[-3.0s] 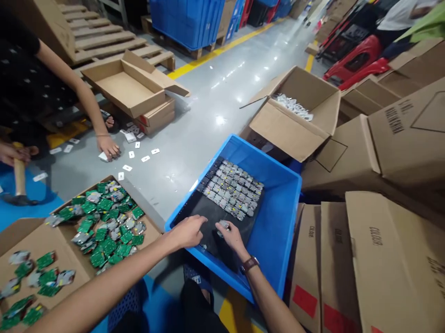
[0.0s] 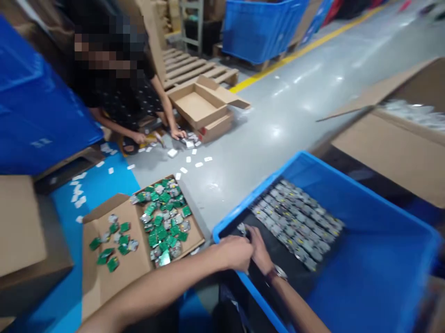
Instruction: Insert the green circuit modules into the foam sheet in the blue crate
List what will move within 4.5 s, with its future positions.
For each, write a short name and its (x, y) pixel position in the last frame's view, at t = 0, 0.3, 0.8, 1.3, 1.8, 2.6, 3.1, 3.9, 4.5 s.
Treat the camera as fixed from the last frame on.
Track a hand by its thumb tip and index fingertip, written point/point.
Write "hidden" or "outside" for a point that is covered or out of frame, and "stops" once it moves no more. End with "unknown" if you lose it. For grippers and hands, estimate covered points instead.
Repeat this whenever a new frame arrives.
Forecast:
green and grey circuit module: (242, 228) (253, 215) (257, 215) stops
green and grey circuit module: hidden hidden (262, 232) (261, 243) (251, 221) (260, 240) (256, 234) (258, 223) (257, 223)
left hand: (249, 260)/(252, 255) (246, 256)/(249, 255) (242, 253)/(253, 252) (244, 253)/(251, 245) (245, 253)/(252, 246) (249, 247)/(254, 236) (254, 254)/(252, 248) stops
right hand: (244, 235)/(243, 224) (243, 217)/(244, 211) (256, 231)/(257, 227) (260, 247)/(257, 236) (251, 225)/(252, 214) (252, 231)/(250, 233) (257, 239)/(258, 230) (258, 229)/(261, 218) (257, 229)/(260, 218)

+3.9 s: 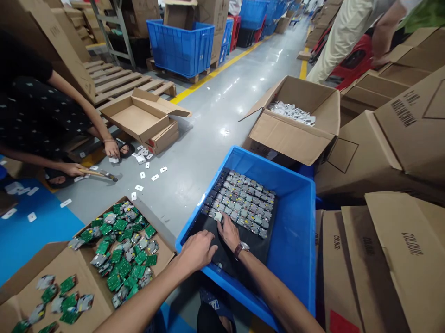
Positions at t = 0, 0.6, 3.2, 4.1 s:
left hand: (215, 245)/(214, 240) (215, 245)/(214, 240) (158, 240)/(150, 225) (162, 259)/(162, 246)

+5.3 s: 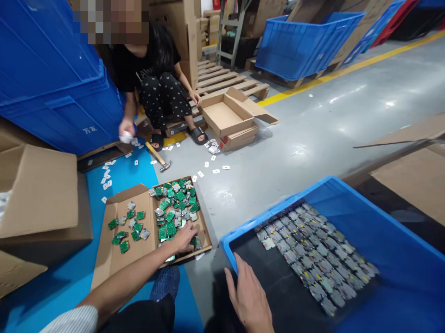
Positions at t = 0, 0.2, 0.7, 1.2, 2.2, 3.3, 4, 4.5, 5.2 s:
green and grey circuit module: hidden (193, 221) (271, 270) (286, 281) (281, 269) (286, 267) (278, 253) stops
green and grey circuit module: hidden (196, 224) (291, 283) (283, 287) (280, 290) stops
left hand: (193, 246)/(198, 235) (201, 229)/(200, 224) (272, 291)/(287, 257) (260, 275)/(260, 264) stops
right hand: (227, 269)/(231, 251) (231, 268)/(235, 249) (275, 260)/(268, 250) (273, 267)/(279, 272) (278, 272)/(282, 262) (282, 268)/(285, 263) (274, 255)/(282, 256) (280, 267)/(285, 264) (284, 276)/(290, 272)

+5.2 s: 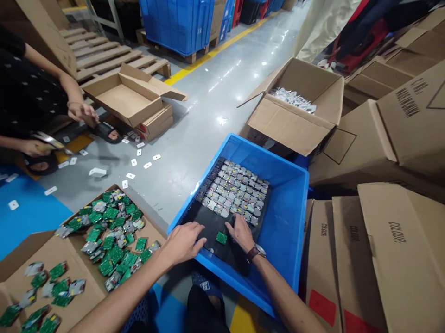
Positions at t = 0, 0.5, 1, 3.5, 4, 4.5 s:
right hand: (227, 223)/(230, 216) (231, 223)/(233, 217) (221, 239)/(223, 232) unknown

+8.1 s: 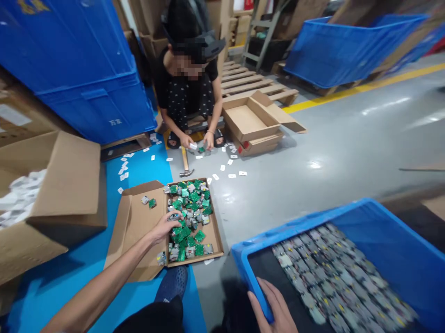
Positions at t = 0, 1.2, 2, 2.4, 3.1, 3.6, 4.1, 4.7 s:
green and grey circuit module: (174, 217) (297, 323) outside (326, 330) stops
left hand: (183, 220)/(183, 216) (280, 299)/(280, 280) (282, 297)/(282, 279) (283, 296)/(282, 279) stops
right hand: (253, 295)/(253, 278) (293, 332)/(302, 322) outside outside outside outside outside outside

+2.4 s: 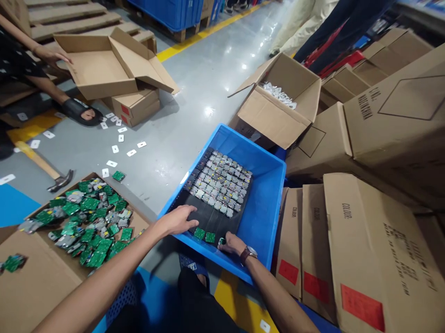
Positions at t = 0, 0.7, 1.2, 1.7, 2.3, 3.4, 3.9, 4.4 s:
green and grey circuit module: (222, 243) (224, 227) (227, 229) (234, 219) (236, 214) (242, 213) stops
green and grey circuit module: (210, 237) (210, 237) (210, 237) (210, 237) (210, 237) hidden (199, 214) (193, 206)
green and grey circuit module: (199, 233) (199, 233) (199, 233) (199, 233) (199, 233) (198, 202) (193, 198) (193, 198)
left hand: (198, 222)/(197, 210) (197, 221)/(197, 209) (197, 221)/(197, 209) (198, 221)/(198, 209) (197, 220)/(198, 209) (182, 207)/(189, 204) stops
right hand: (221, 245)/(224, 238) (223, 225)/(227, 226) (228, 233)/(231, 223) (233, 220)/(232, 223) (235, 219)/(235, 219) (195, 207)/(192, 204) (194, 216)/(194, 210) (187, 208)/(186, 202)

